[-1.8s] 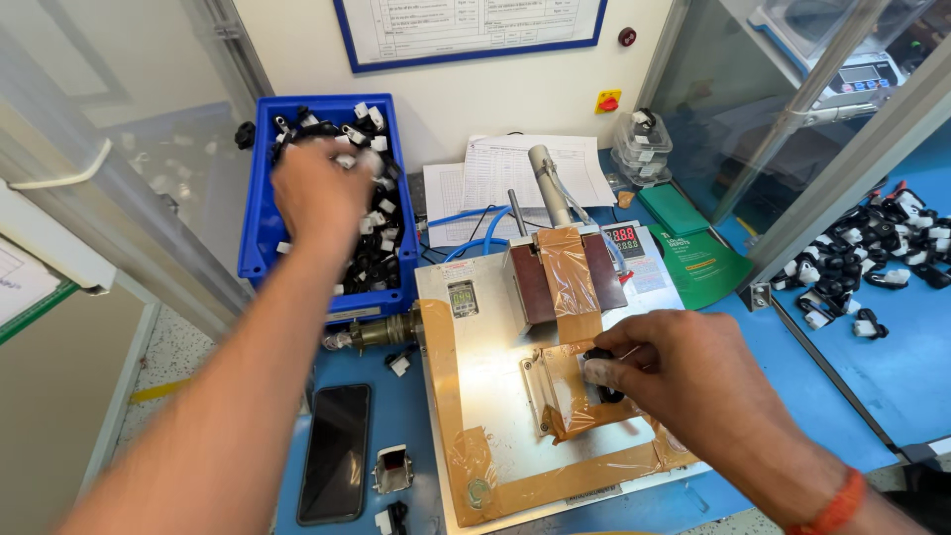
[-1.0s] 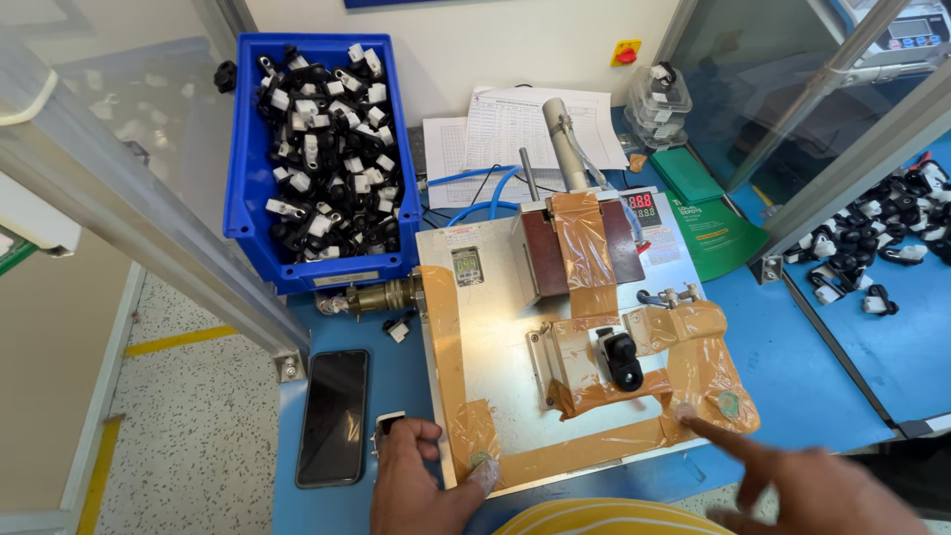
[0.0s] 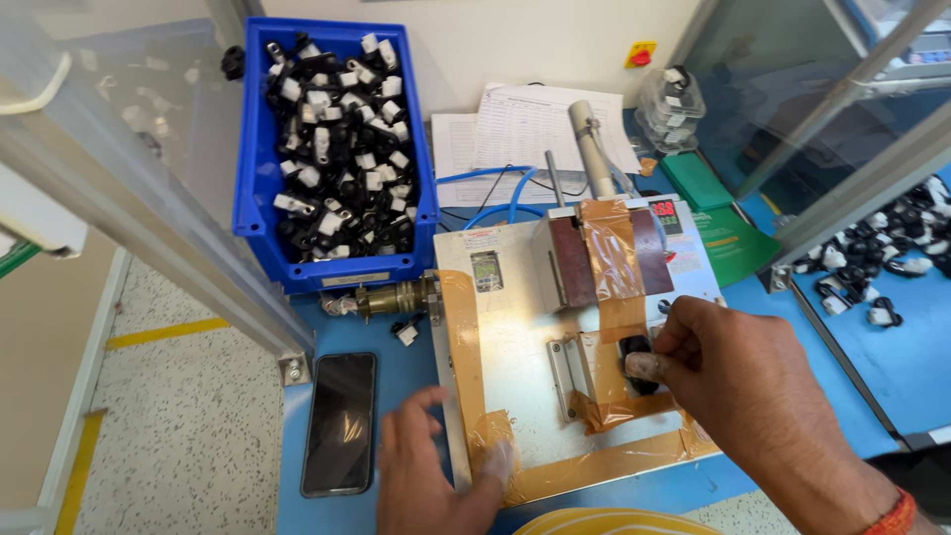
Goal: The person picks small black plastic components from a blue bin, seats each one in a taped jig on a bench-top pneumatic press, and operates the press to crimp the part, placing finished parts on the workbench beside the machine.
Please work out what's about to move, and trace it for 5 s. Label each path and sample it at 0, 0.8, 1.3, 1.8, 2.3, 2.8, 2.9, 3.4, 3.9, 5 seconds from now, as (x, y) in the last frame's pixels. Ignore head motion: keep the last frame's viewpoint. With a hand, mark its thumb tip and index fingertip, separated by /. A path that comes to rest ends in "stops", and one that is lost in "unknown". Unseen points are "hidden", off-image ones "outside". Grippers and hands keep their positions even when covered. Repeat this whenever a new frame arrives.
black and white plastic component: (639, 364) (640, 366) (640, 366) (642, 364) (619, 368) (613, 371) (609, 370) (619, 366) (624, 366) (667, 361)
black and white plastic component: hidden hidden hidden hidden hidden hidden hidden hidden (771, 351) (789, 399)
left hand: (504, 449)/(439, 384) (533, 392)/(481, 327) (626, 356)/(567, 279) (638, 349)/(575, 279) (616, 359)/(526, 300) (606, 364)/(517, 287) (603, 365)/(510, 286) (611, 365)/(531, 274) (614, 363)/(540, 280) (666, 374)/(638, 330)
right hand: (632, 360)/(671, 352) (748, 408)/(787, 418) (735, 416)/(765, 430) (722, 424)/(760, 430) (711, 428)/(738, 432) (760, 382)/(784, 392) (770, 370)/(791, 379) (782, 337)/(792, 340) (835, 352)/(799, 335) (795, 400)/(797, 384)

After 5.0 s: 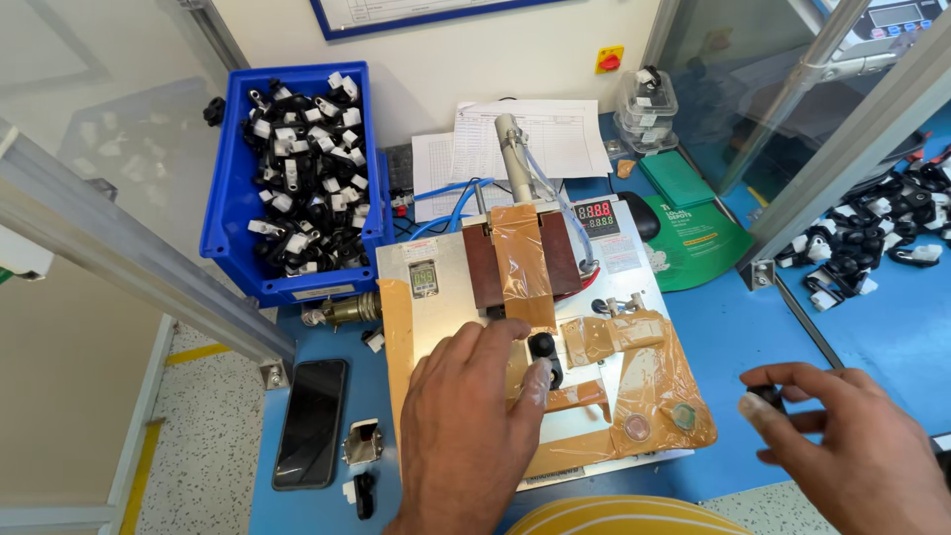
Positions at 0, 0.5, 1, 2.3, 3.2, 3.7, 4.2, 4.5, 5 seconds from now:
black and white plastic component: (545, 360) (550, 359) (411, 266) hidden hidden hidden hidden hidden hidden
black and white plastic component: (767, 404) (685, 468) (577, 362) (568, 367) (530, 368) (523, 370) (523, 380) stops
left hand: (544, 372)/(520, 330) (548, 368)/(533, 357) (390, 277)/(366, 250) (239, 108)/(249, 102) (559, 355)/(526, 342) (561, 361)/(524, 354) (542, 348)/(496, 375) (537, 345)/(488, 366) (533, 350)/(484, 366)
right hand: (741, 402)/(753, 386) (686, 466)/(692, 439) (570, 367)/(586, 360) (732, 434)/(741, 434) (683, 423)/(718, 433) (688, 430)/(722, 443) (777, 403)/(794, 426) (782, 393)/(802, 407) (774, 333)/(794, 335)

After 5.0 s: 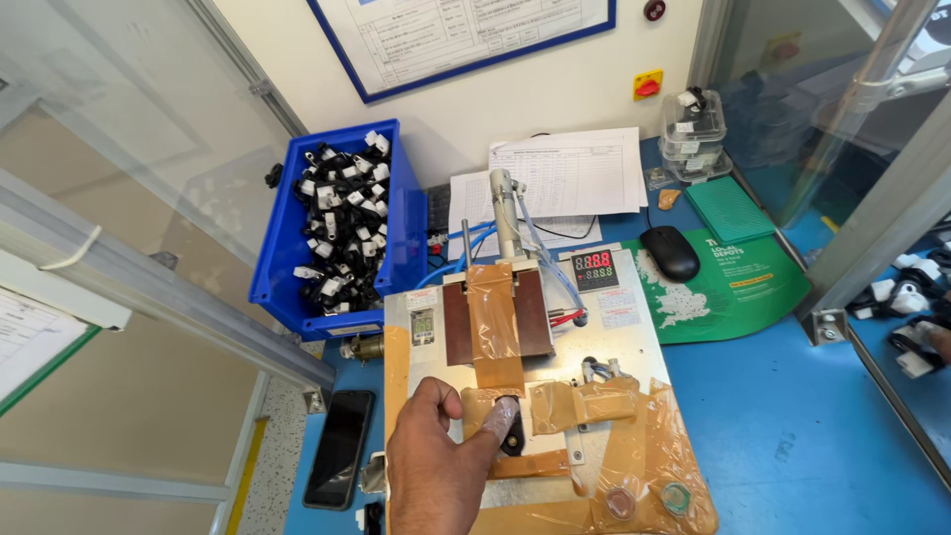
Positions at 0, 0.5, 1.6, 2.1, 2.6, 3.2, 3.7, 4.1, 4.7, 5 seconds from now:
black and white plastic component: (511, 428) (514, 429) (506, 426) (506, 426) (524, 429) (366, 453) hidden hidden hidden hidden
black and white plastic component: hidden hidden (789, 499) outside outside (534, 423) (531, 424) (531, 424) (514, 418) (515, 423)
left hand: (513, 407)/(456, 422) (512, 407)/(455, 406) (458, 425)/(427, 412) (495, 433)/(479, 389) (520, 432)/(514, 404) (362, 448)/(358, 414) (268, 156)/(253, 139) (471, 447)/(467, 424) (521, 421)/(478, 388) (513, 420)/(477, 391)

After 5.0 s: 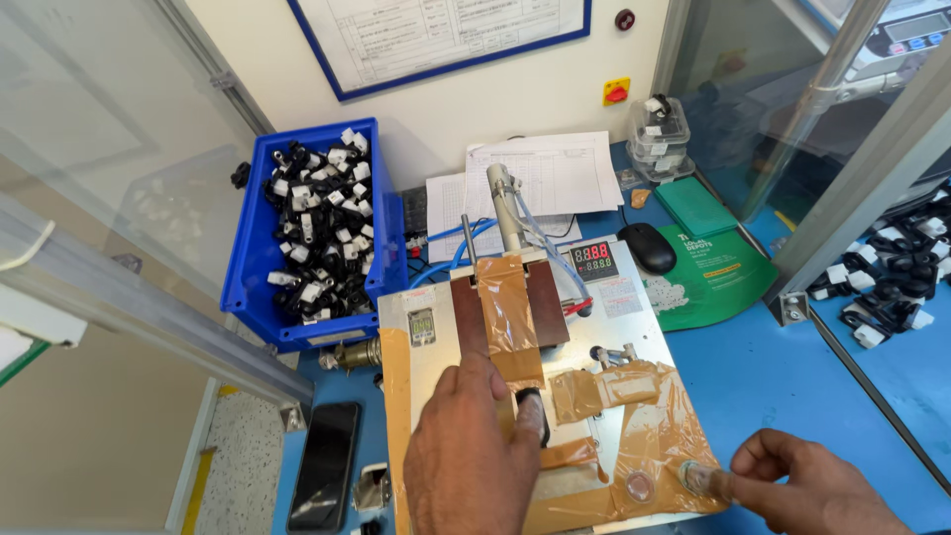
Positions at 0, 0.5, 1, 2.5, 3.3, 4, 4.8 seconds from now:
black and white plastic component: (532, 415) (531, 417) (526, 420) (533, 416) (543, 414) (364, 399) hidden
black and white plastic component: hidden hidden hidden (751, 464) outside (553, 417) outside
left hand: (533, 411)/(494, 385) (528, 401)/(475, 399) (526, 402)/(475, 404) (526, 415)/(492, 398) (538, 418)/(525, 394) (338, 395)/(321, 373) (284, 162)/(255, 131)
right hand: (706, 480)/(754, 485) (755, 460)/(767, 465) (847, 419)/(867, 432) (704, 465)/(737, 458) outside (555, 410)/(574, 397) outside/(692, 481)

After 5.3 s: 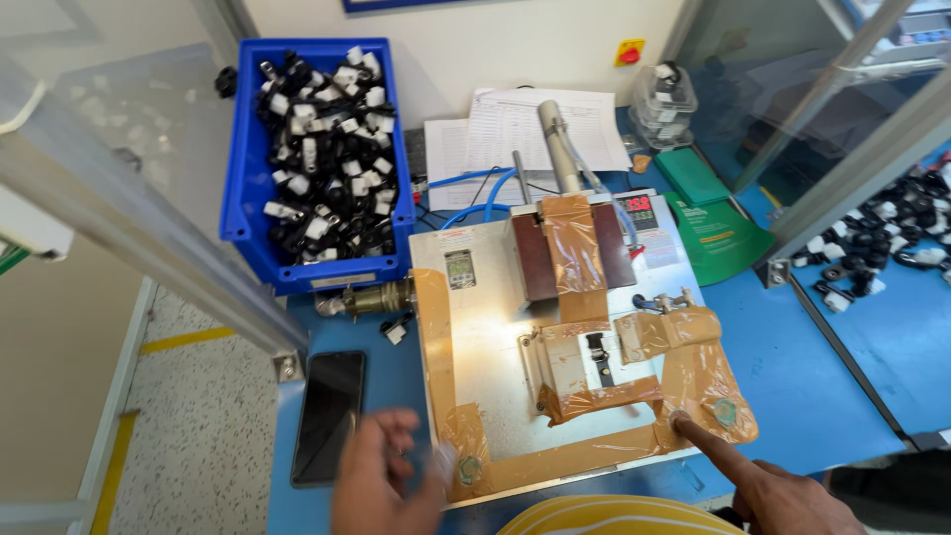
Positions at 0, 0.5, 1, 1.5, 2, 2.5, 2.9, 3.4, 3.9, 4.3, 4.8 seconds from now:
black and white plastic component: (664, 424) (613, 362) (602, 357) (599, 356) (601, 356) (601, 356) (598, 359) (594, 360) (586, 360) stops
left hand: (446, 442)/(409, 415) (476, 475)/(421, 465) (479, 468)/(428, 458) (443, 425)/(389, 410) (452, 414)/(401, 391) (580, 347)/(527, 306) (595, 343)/(538, 300) (588, 343)/(523, 306) (583, 345)/(521, 308) (577, 347)/(528, 307) (576, 354)/(525, 313)
right hand: (727, 515)/(696, 420) (613, 360)/(635, 346) (582, 343)/(597, 328) (595, 382)/(600, 324) (738, 413)/(746, 414) (724, 411)/(738, 427) (702, 415)/(729, 425) (694, 419)/(724, 423) (777, 370)/(797, 385) (800, 294)/(806, 332) (798, 312)/(786, 312)

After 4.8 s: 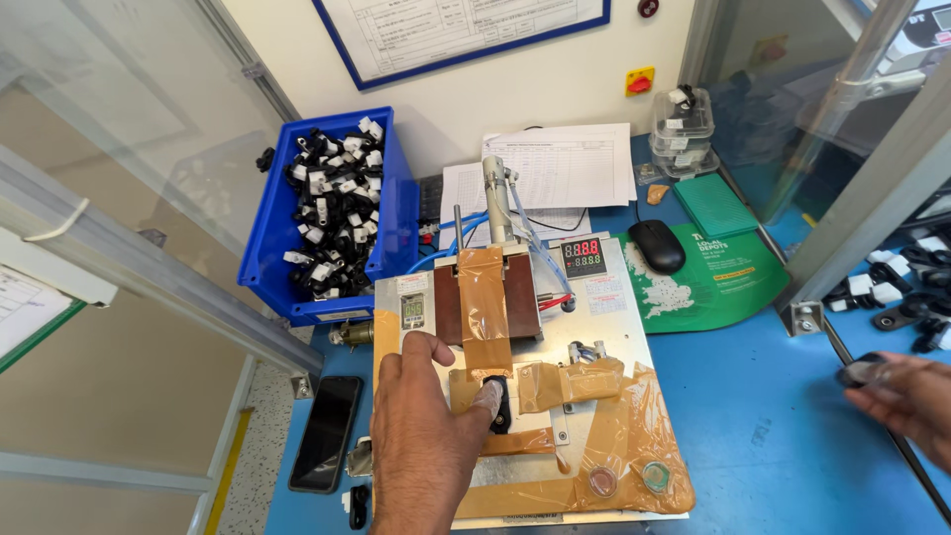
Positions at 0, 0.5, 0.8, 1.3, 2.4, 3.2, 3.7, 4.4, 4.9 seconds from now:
black and white plastic component: (498, 404) (499, 405) (497, 404) (501, 404) (523, 412) (293, 136) hidden hidden hidden
black and white plastic component: (862, 372) (768, 485) (748, 477) (725, 517) hidden (618, 503) (538, 411) (520, 407) (521, 407)
left hand: (491, 399)/(444, 356) (492, 396)/(448, 358) (486, 414)/(454, 381) (501, 408)/(495, 374) (511, 417)/(504, 398) (276, 100)/(271, 95) (442, 513)/(413, 484) (426, 479)/(384, 474) (384, 412)/(352, 400)
right hand: (869, 364)/(857, 363) (748, 477)/(748, 463) (685, 469)/(748, 470) (716, 501)/(722, 478) outside/(685, 480) (612, 502)/(634, 449) (547, 412)/(569, 402) (505, 397)/(527, 384) (511, 401)/(531, 387)

